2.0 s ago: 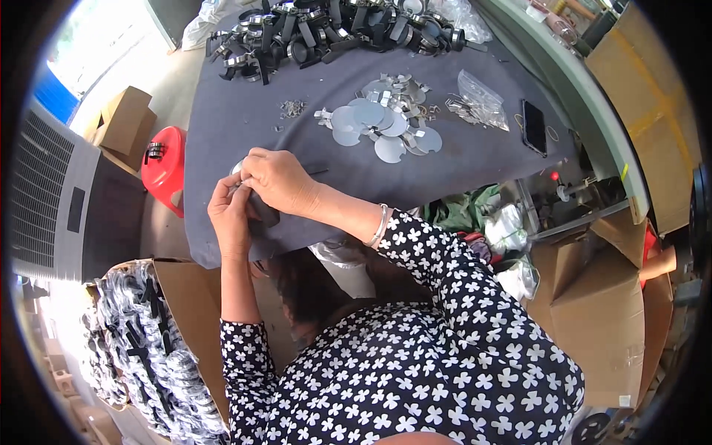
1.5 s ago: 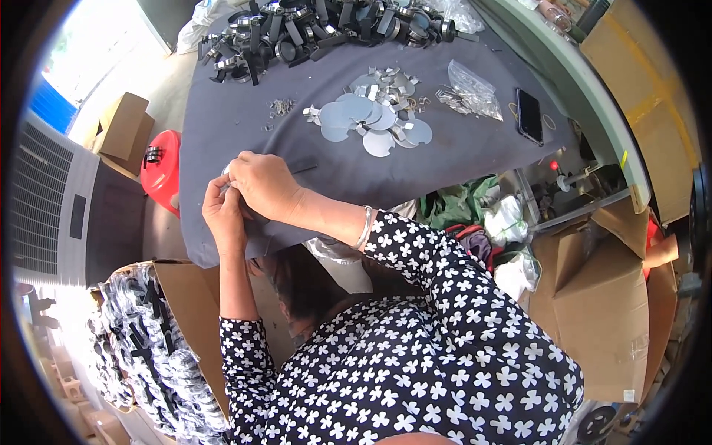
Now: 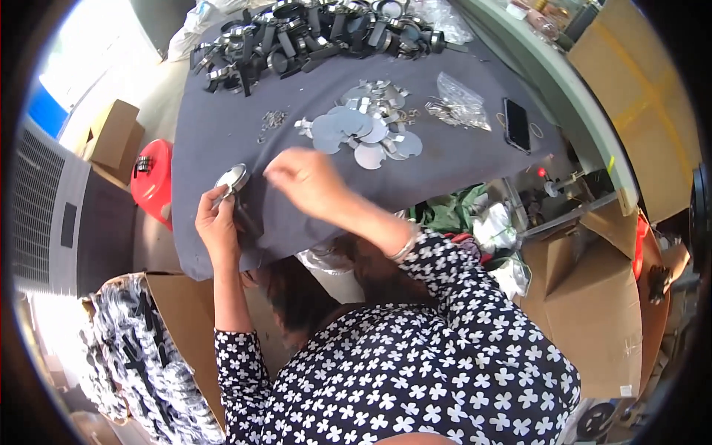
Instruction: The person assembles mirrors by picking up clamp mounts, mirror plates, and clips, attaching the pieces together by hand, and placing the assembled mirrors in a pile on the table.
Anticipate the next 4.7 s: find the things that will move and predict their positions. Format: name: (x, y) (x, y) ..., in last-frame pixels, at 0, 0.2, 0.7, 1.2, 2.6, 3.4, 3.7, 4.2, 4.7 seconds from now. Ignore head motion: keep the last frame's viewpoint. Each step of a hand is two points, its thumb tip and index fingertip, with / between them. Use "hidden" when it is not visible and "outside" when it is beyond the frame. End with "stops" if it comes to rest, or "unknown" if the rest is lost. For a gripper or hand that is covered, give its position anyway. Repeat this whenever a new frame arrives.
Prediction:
black clamp mount with round mirror plate: (233, 180) (235, 177) (237, 176) (237, 175) (240, 176) stops
thin metal pin: hidden hidden hidden hidden (409, 98) (247, 182) (248, 181) (246, 181) hidden
left hand: (228, 195)/(226, 186) (231, 190)/(230, 182) (231, 189)/(230, 181) (231, 188)/(230, 180) (238, 188)/(238, 181) (241, 188)/(239, 179) unknown
right hand: (276, 168)/(275, 166) (392, 99)/(391, 99) (441, 99)/(437, 95) (433, 103)/(433, 104) (412, 102)/(410, 96) (251, 179)/(253, 182) (254, 175)/(255, 180) (251, 177)/(255, 177) (242, 190)/(251, 168)

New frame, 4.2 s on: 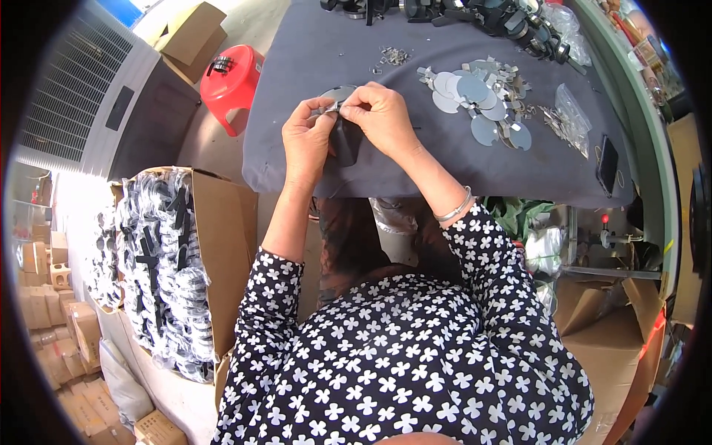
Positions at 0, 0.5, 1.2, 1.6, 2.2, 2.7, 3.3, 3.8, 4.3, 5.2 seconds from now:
black clamp mount with round mirror plate: (340, 98) (340, 102) (355, 114) (341, 106) (344, 120) (393, 57) hidden hidden hidden hidden
flat black rectangular tool: hidden hidden (387, 111) (341, 113) (324, 107) (424, 128) (425, 132) (412, 142) (417, 134) (401, 138)
left hand: (331, 112)/(332, 103) (331, 112)/(335, 102) (331, 118)/(332, 120) (332, 112)/(330, 116) (323, 128)/(315, 122) (370, 50)/(371, 57) (185, 220)/(183, 214) (322, 371)/(315, 361) (306, 375)/(308, 370) (311, 124)/(313, 126)
right hand: (345, 107)/(349, 108) (333, 117)/(348, 98) (395, 122)/(388, 112) (348, 117)/(343, 105) (325, 120)/(327, 108) (418, 132)/(429, 130) (412, 134)/(424, 129) (419, 137)/(428, 136) (423, 123)/(428, 122) (431, 92)/(433, 90)

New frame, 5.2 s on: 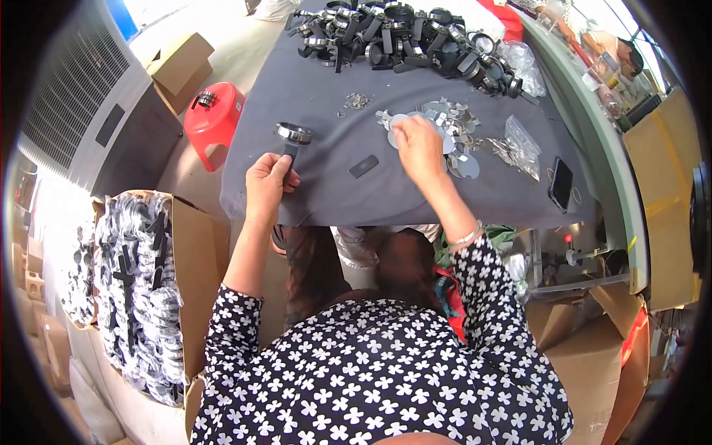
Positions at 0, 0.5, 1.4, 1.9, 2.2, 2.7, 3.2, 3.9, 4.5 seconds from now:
black clamp mount with metal ring: (294, 135) (299, 136) (307, 141) (305, 142) (305, 144) (314, 145) (316, 150) (303, 149) (297, 148)
round mirror plate with tab: hidden hidden (304, 135) (303, 134) (303, 137) (314, 139) (315, 145) (301, 142) (296, 142)
small metal spring clip: hidden hidden hidden hidden hidden hidden (350, 133) (303, 152) (294, 153)
left hand: (287, 156)/(289, 158) (307, 161)/(301, 132) (314, 160)/(298, 129) (316, 159)/(311, 138) (306, 153)/(310, 143) (308, 155)/(308, 146) (311, 155)/(311, 146) (300, 153)/(306, 147) (295, 157)/(299, 148)
right hand: (394, 130)/(395, 129) (393, 109)/(395, 106) (314, 141)/(319, 137) (317, 144)/(319, 141) (318, 138)/(322, 137) (346, 112)/(348, 110) (350, 136)/(354, 132) (315, 153)/(313, 152) (301, 153)/(303, 152)

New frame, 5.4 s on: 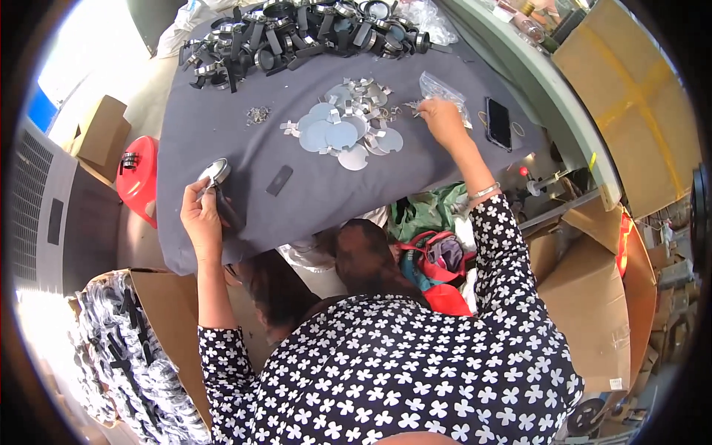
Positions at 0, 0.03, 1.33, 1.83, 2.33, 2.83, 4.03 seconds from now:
flat black rectangular tool: (279, 180) (279, 180) (279, 180) (279, 180) (279, 180) (279, 180) (261, 179)
thin metal pin: (413, 105) (412, 104) (233, 173) (227, 182) (227, 180) (223, 182) hidden
right hand: (424, 109)/(422, 107) (423, 111)/(421, 109) (238, 166)/(237, 167) (234, 178)/(236, 183) (229, 176)/(231, 184) (229, 181)/(230, 174) (270, 175)/(261, 168)

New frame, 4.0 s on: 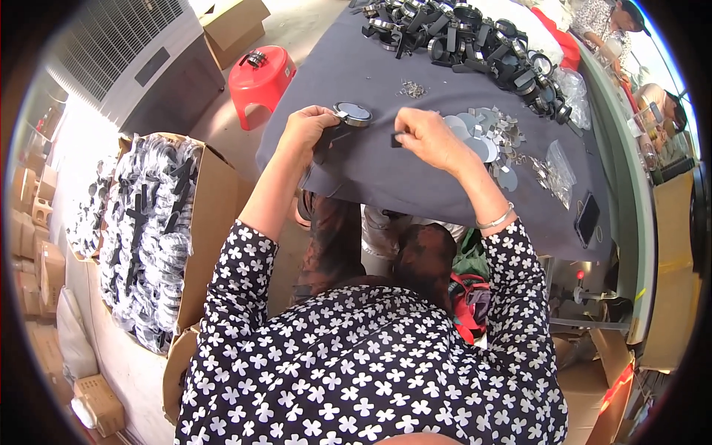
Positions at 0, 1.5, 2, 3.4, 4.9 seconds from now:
flat black rectangular tool: (397, 140) (344, 117) (347, 121) (369, 132) (378, 142)
right hand: (402, 142)/(397, 133) (353, 123)/(352, 113) (353, 125)/(354, 116) (379, 132)/(378, 123) (386, 148)/(380, 136)

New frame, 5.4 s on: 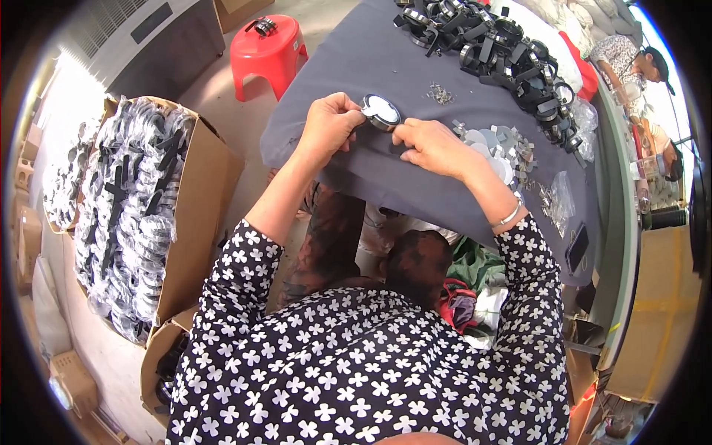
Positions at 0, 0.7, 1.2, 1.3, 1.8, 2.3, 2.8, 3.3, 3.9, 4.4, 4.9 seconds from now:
black clamp mount with metal ring: (380, 112) (379, 110) (375, 110) (374, 109) (372, 108) (377, 121) (374, 116) outside hidden hidden hidden
flat black rectangular tool: (398, 140) (394, 125) (378, 120) (378, 119) (375, 119) (359, 114) (417, 149) (415, 153) (416, 150) (413, 151) (419, 157)
round mirror plate with tab: (382, 109) (380, 107) (375, 105) (375, 105) (373, 104) (378, 118) (377, 112) outside hidden hidden hidden
left hand: (365, 113)/(358, 115) (364, 113)/(358, 117) (361, 116)/(357, 121) (359, 116)/(356, 122) (361, 116)/(358, 119) (360, 129)/(351, 119) (352, 114)/(350, 111) (430, 1)/outside (143, 265)/(142, 271) (169, 308)/(166, 313) (166, 318)/(162, 321)
right hand: (410, 154)/(403, 141) (396, 135)/(396, 127) (382, 120)/(382, 109) (381, 123)/(382, 111) (377, 123)/(380, 110) (368, 114)/(368, 102) (420, 150)/(429, 149) (418, 154)/(427, 153) (416, 152)/(430, 152) (418, 154)/(430, 153) (425, 149)/(430, 134)

